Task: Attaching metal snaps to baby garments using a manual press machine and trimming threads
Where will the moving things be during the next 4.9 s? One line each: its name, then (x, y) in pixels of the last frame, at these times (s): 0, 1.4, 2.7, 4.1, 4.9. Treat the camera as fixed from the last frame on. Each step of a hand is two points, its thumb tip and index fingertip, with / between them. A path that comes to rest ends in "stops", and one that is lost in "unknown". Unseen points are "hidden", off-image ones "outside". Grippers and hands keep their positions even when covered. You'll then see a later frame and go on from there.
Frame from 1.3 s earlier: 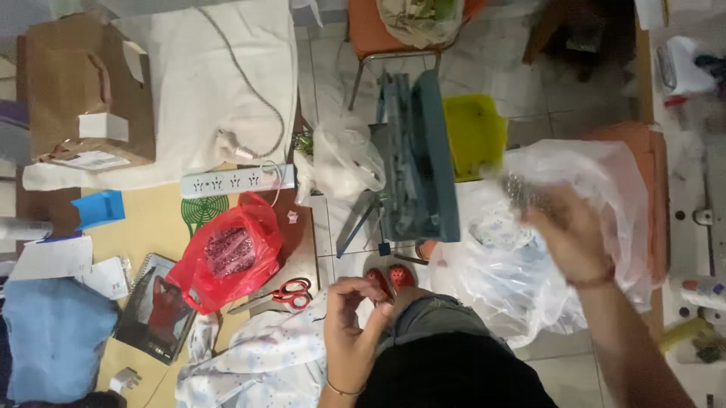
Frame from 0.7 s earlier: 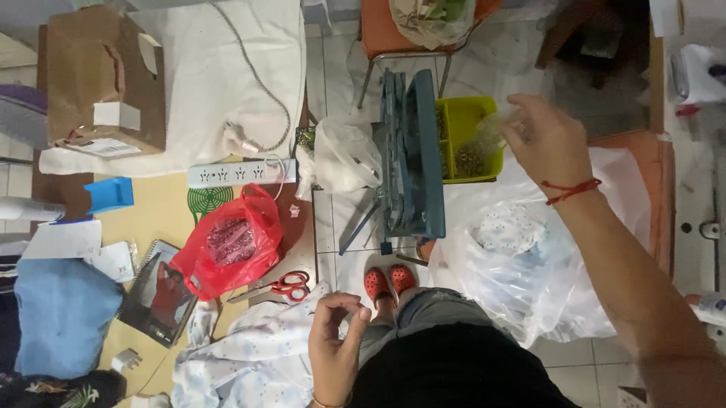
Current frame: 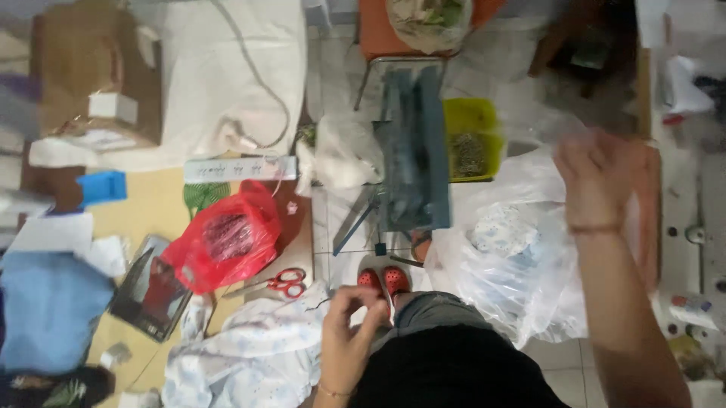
red-handled scissors: (276, 283) (276, 283) (276, 283) (258, 307) (267, 296)
clear packet of snaps: (539, 128) (140, 306) stops
clear packet of snaps: hidden hidden (211, 276) (172, 367) (173, 350)
left hand: (382, 303)/(377, 296) (250, 276)/(228, 262) (231, 278)/(212, 266) (165, 351)/(173, 351) (156, 347)/(169, 343)
right hand: (568, 146)/(612, 131) (276, 269)/(269, 258) (197, 270)/(189, 272) (228, 365)/(219, 322) (281, 291)/(284, 290)

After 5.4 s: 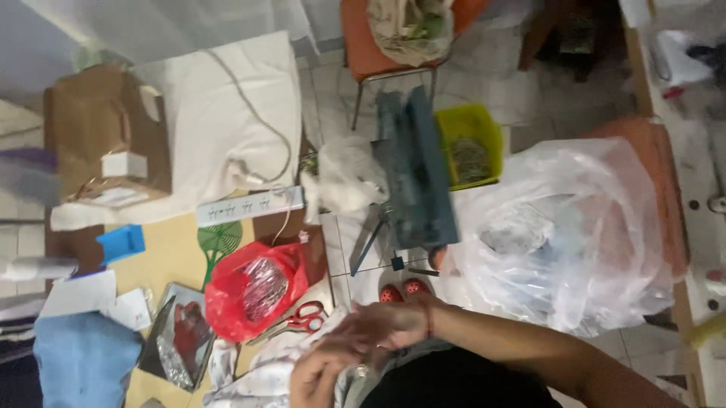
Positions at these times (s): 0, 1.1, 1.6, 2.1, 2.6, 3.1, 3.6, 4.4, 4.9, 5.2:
red-handled scissors: (295, 321) (295, 321) (295, 321) (295, 321) (295, 321) (295, 321) (294, 323) (303, 327) (256, 352) (254, 351)
clear packet of snaps: (361, 368) (461, 160) (468, 144) (451, 262) (280, 357) (187, 359) stops
clear packet of snaps: hidden hidden hidden hidden hidden (245, 301) (258, 368) outside stops
left hand: (343, 357)/(358, 359) (415, 320)/(423, 307) (418, 320)/(426, 308) (413, 349)/(388, 306) (250, 378)/(242, 375) (202, 373)/(158, 393) (258, 364)/(251, 358) (191, 402)/(194, 394) (191, 396)/(195, 392) (188, 394)/(193, 391)
right hand: (349, 312)/(329, 341) (475, 158)/(467, 133) (487, 146)/(481, 114) (465, 278)/(452, 257) (304, 337)/(292, 321) (256, 292)/(257, 286) (279, 332)/(269, 329) (294, 362)/(282, 340) (255, 402)/(245, 365) (256, 388)/(252, 359)

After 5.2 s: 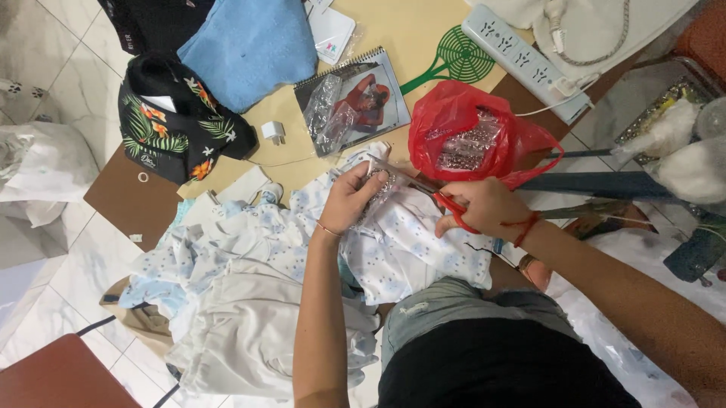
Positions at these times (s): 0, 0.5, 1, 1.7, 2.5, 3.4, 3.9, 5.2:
red-handled scissors: (437, 195) (416, 179) (423, 185) stops
clear packet of snaps: (381, 190) (398, 202) (555, 258) outside outside outside (643, 331) hidden
left hand: (383, 174)/(386, 176) (397, 187)/(395, 176) (579, 262)/(563, 242) outside outside outside (632, 341)/(629, 316) (413, 174)/(419, 161)
right hand: (434, 230)/(441, 202) (432, 203)/(435, 194) (622, 257)/(551, 241) outside outside outside (675, 347)/(674, 338) (471, 160)/(467, 155)

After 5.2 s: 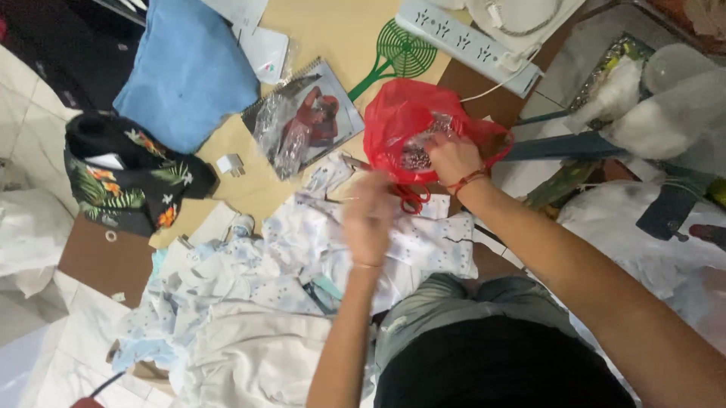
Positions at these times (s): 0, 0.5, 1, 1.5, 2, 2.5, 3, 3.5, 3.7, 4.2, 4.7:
red-handled scissors: (399, 190) (399, 190) (399, 190) (392, 178) (426, 200) (399, 207) (393, 184) (406, 182) stops
clear packet of snaps: (424, 145) (440, 113) (399, 218) (379, 238) (341, 227) (338, 234) (346, 219) (527, 281) (679, 337) outside outside
left hand: (374, 189)/(377, 175) (416, 218)/(427, 212) (422, 222)/(415, 211) (372, 233)/(378, 215) (340, 207)/(344, 200) (349, 209)/(352, 212) (350, 206)/(355, 201) (542, 273)/(520, 276) (718, 352)/(689, 330) outside outside
right hand: (436, 154)/(431, 150) (437, 131)/(439, 127) (422, 197)/(416, 185) (415, 206)/(411, 182) (431, 228)/(427, 205) (400, 253)/(396, 213) (402, 221)/(408, 197) (479, 228)/(445, 227) (633, 335)/(597, 273) outside outside

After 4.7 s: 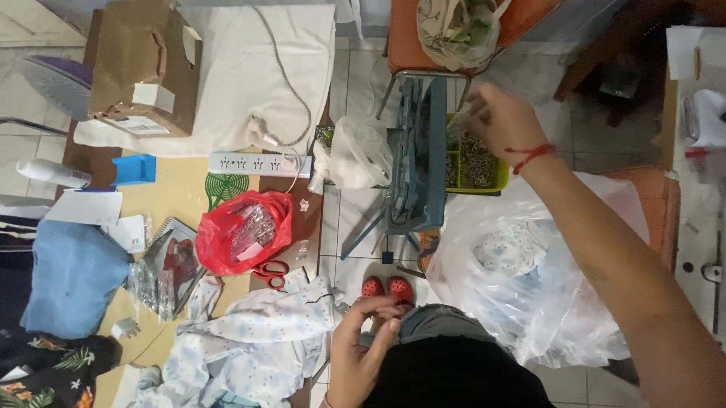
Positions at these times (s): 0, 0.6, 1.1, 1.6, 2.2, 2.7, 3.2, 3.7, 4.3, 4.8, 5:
clear packet of snaps: (465, 119) (460, 111) (507, 120) (357, 306) (158, 329) (157, 328) stops
white blue-dotted baby garment: (206, 334) (206, 334) (206, 334) (206, 334) (221, 332) (235, 335) (373, 348) (424, 316) (409, 336) (418, 333) (417, 331)
left hand: (394, 319)/(394, 302) (398, 321)/(401, 313) (390, 317)/(393, 307) (344, 328)/(341, 294) (161, 349)/(156, 350) (199, 348)/(192, 342) (341, 406)/(327, 397) (455, 380)/(461, 355) (443, 362)/(437, 349) (437, 371)/(416, 357) (435, 368)/(415, 356)
right hand: (470, 118)/(469, 106) (470, 102)/(470, 94) (536, 124)/(550, 117) (406, 284)/(401, 283) (319, 291)/(318, 281) (328, 304)/(324, 294) (381, 359)/(375, 355) (449, 174)/(447, 165) (448, 169)/(443, 168) (455, 165)/(458, 175) (456, 171)/(457, 179)

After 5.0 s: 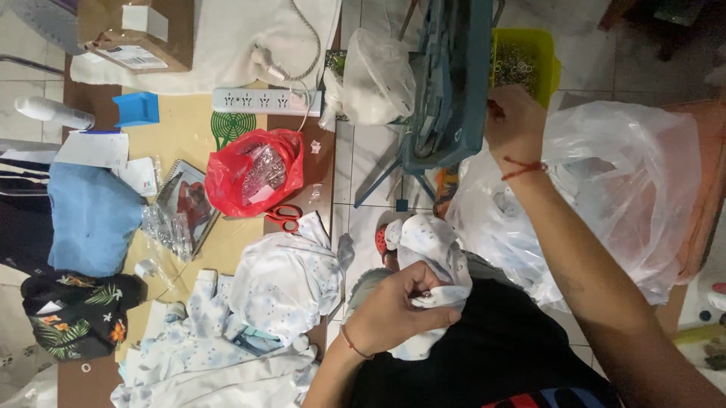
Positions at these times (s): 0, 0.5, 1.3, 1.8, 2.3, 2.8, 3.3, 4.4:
white blue-dotted baby garment: (433, 278) (432, 278) (432, 270) (426, 266) (417, 256) (415, 261) (412, 260) (431, 216)
left hand: (456, 314)/(434, 301) (459, 313)/(440, 299) (462, 307)/(442, 293) (451, 292)/(429, 280) (436, 269)/(418, 262) (438, 275)/(420, 264) (393, 268)/(377, 256) (411, 187)/(410, 189)
right hand: (488, 104)/(488, 113) (432, 170)/(435, 176) (510, 90)/(516, 85) (517, 101)/(511, 92) (450, 146)/(444, 142) (439, 154)/(440, 161) (451, 265)/(441, 251) (422, 182)/(432, 187)

